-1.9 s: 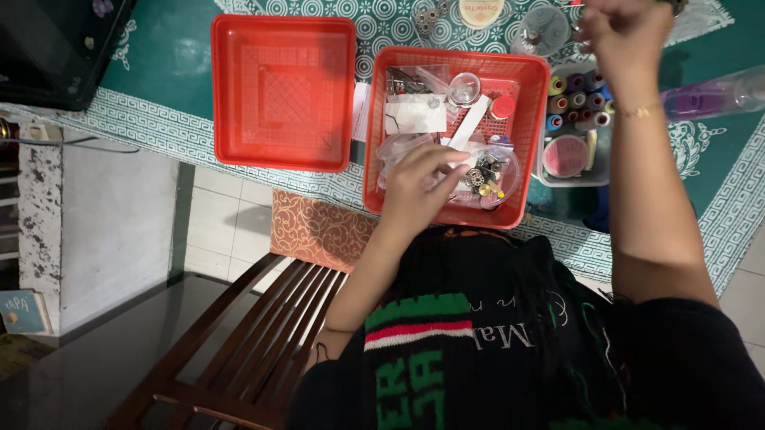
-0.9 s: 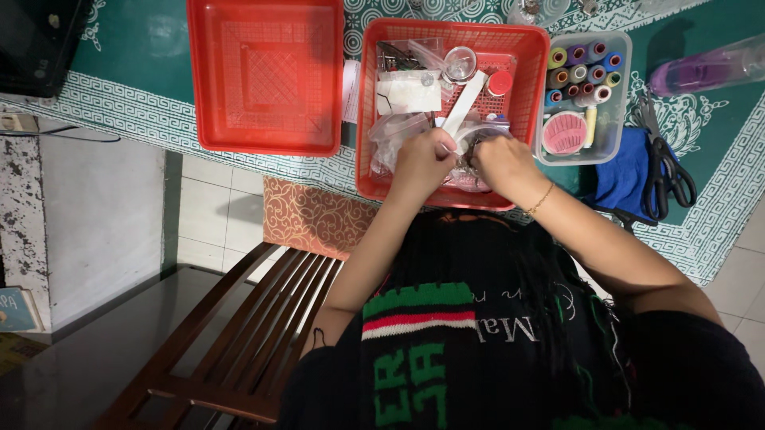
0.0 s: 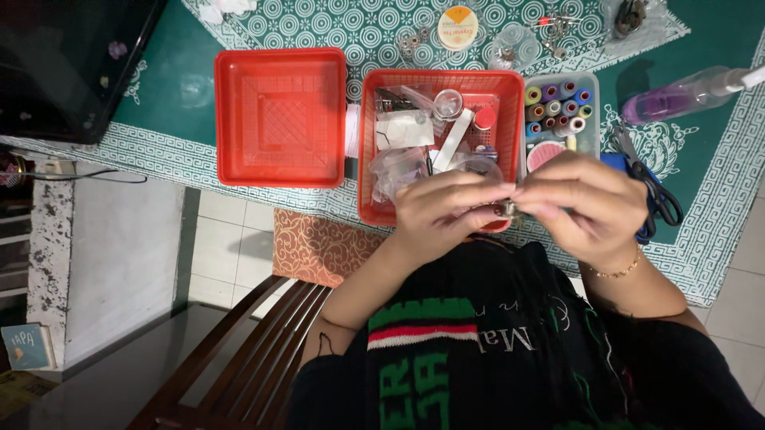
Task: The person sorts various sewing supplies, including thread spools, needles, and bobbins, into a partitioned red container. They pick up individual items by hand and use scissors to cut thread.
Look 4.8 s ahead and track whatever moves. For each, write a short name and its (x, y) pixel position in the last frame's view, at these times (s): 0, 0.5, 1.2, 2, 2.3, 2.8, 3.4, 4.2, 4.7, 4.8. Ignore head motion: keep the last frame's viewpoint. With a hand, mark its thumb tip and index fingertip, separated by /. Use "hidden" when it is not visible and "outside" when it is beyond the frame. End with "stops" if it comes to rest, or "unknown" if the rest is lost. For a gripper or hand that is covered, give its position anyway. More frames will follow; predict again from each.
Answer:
bobbin with red thread: hidden hidden hidden hidden hidden hidden hidden (487, 184) (506, 198) (499, 200)
silver metal bobbin: (507, 209) (483, 156) (420, 41) (410, 40) stops
clear plastic bag of sewing notions: (476, 171) (476, 171) (457, 147) (452, 146) (453, 149) (470, 174) (469, 183) (483, 179) stops
left hand: (507, 213)/(506, 183) (476, 194)/(472, 160) (447, 170)/(445, 149) (441, 166)/(438, 146) (441, 168)/(437, 149) (450, 181)/(447, 162) (452, 175)/(454, 161) (455, 161)/(455, 143) (495, 213)/(499, 184) (496, 210)/(500, 182)
right hand: (517, 197)/(521, 183) (493, 180)/(496, 166) (429, 69)/(428, 62) (421, 67)/(422, 59) (423, 54)/(420, 49) (484, 97)/(481, 93) (470, 189)/(461, 171) (496, 199)/(492, 176) (515, 209)/(506, 176) (511, 206)/(503, 179)

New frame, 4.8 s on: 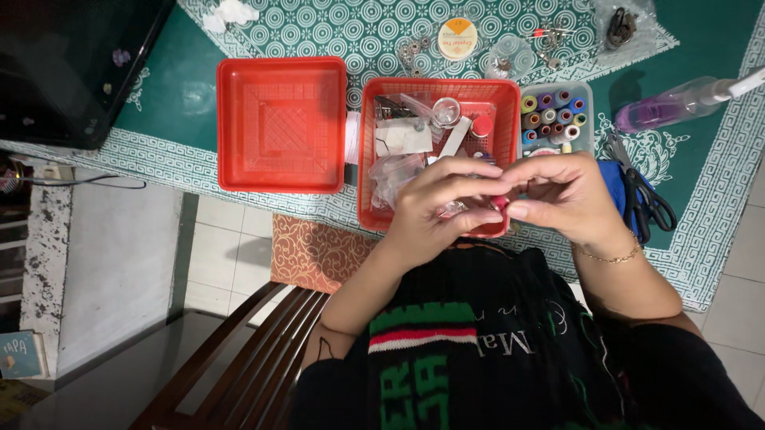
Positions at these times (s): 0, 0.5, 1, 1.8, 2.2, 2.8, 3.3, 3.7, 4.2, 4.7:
bobbin with red thread: (500, 203) (508, 214) (530, 215) (532, 227) (542, 224) (534, 242) (525, 252) (522, 252) (524, 242) (524, 251)
left hand: (496, 213)/(500, 186) (501, 216)/(497, 198) (526, 217)/(545, 190) (517, 233)/(513, 223) (525, 227)/(533, 221) (534, 241)/(532, 226) (530, 255)/(528, 233) (523, 266)/(528, 235) (518, 247)/(512, 225) (523, 247)/(515, 235)
right hand: (511, 209)/(503, 184) (524, 217)/(523, 206) (547, 235)/(548, 225) (594, 266)/(577, 221) (551, 231)/(563, 215) (548, 234)/(556, 231) (585, 244)/(598, 210) (567, 269)/(553, 263) (543, 243)/(557, 240) (594, 256)/(587, 238)

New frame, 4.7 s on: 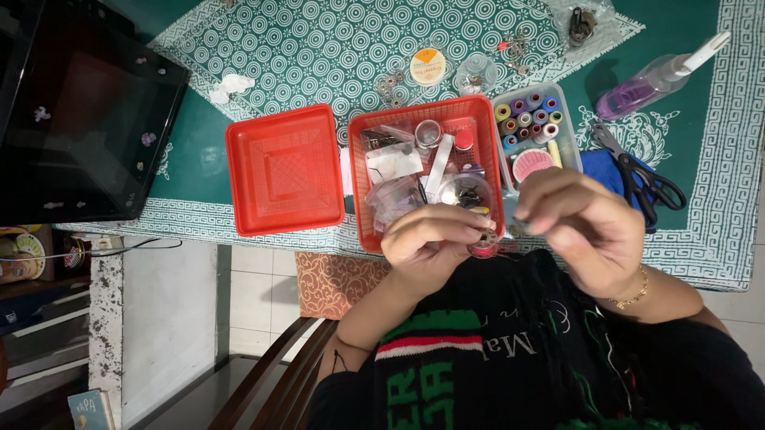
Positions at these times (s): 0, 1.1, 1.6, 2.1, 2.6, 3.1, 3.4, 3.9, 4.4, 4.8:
black-handled scissors: (629, 166) (629, 166) (625, 170) (626, 166) (655, 186) (672, 240) (672, 242) (667, 240) (659, 236) (657, 243)
bobbin with red thread: (484, 246) (559, 234) (530, 170) (540, 154) (552, 145) (573, 161) (575, 159) (565, 160) (556, 188) (550, 205)
left hand: (482, 242)/(473, 233) (561, 230)/(559, 216) (517, 175)/(534, 156) (497, 145)/(527, 133) (527, 153)/(552, 135) (558, 161)/(580, 142) (558, 162)/(577, 139) (557, 164)/(570, 145) (547, 189)/(559, 171) (542, 204)/(554, 190)
right hand: (538, 240)/(534, 225) (589, 228)/(574, 236) (638, 207)/(655, 195) (631, 203)/(659, 193) (645, 229)/(671, 200) (646, 289)/(734, 242) (648, 291)/(741, 251) (654, 297)/(739, 252) (669, 287)/(719, 229) (686, 299)/(708, 235)

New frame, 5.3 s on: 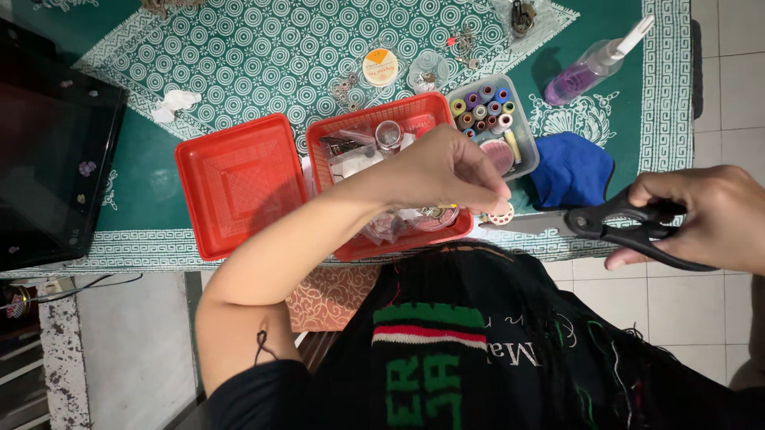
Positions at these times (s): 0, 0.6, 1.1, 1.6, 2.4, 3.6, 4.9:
black-handled scissors: (591, 223) (615, 234) (639, 215) (591, 172) (602, 161) stops
bobbin with red thread: (501, 213) (504, 193) (501, 162) (493, 185) (464, 213) (476, 221) (480, 219)
left hand: (497, 207)/(501, 199) (504, 187)/(516, 178) (490, 158)/(514, 151) (472, 189)/(473, 180) (460, 232)/(454, 207) (484, 235)/(471, 211) (476, 229)/(475, 203)
right hand: (618, 264)/(636, 213) (641, 284)/(627, 230) (650, 283)/(641, 213) (581, 198)/(618, 189) (485, 224)/(485, 206) (497, 216)/(501, 209) (527, 203)/(522, 179)

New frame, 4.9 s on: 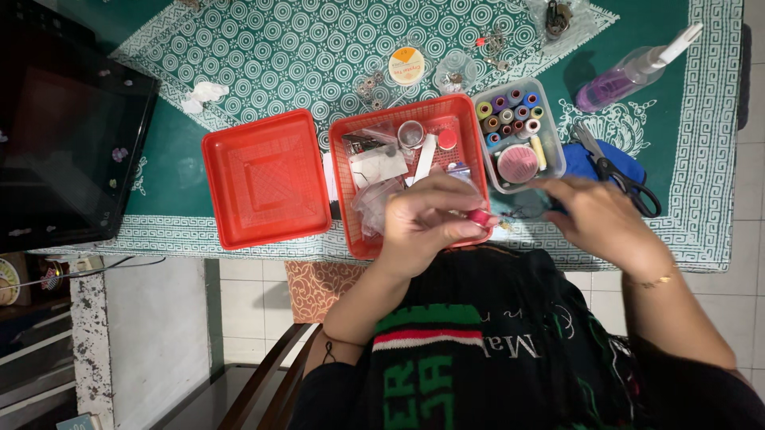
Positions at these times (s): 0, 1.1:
bobbin with red thread: (479, 220) (502, 223)
left hand: (475, 229)/(475, 204) (490, 230)/(499, 203)
right hand: (534, 207)/(530, 182) (515, 215)/(517, 211)

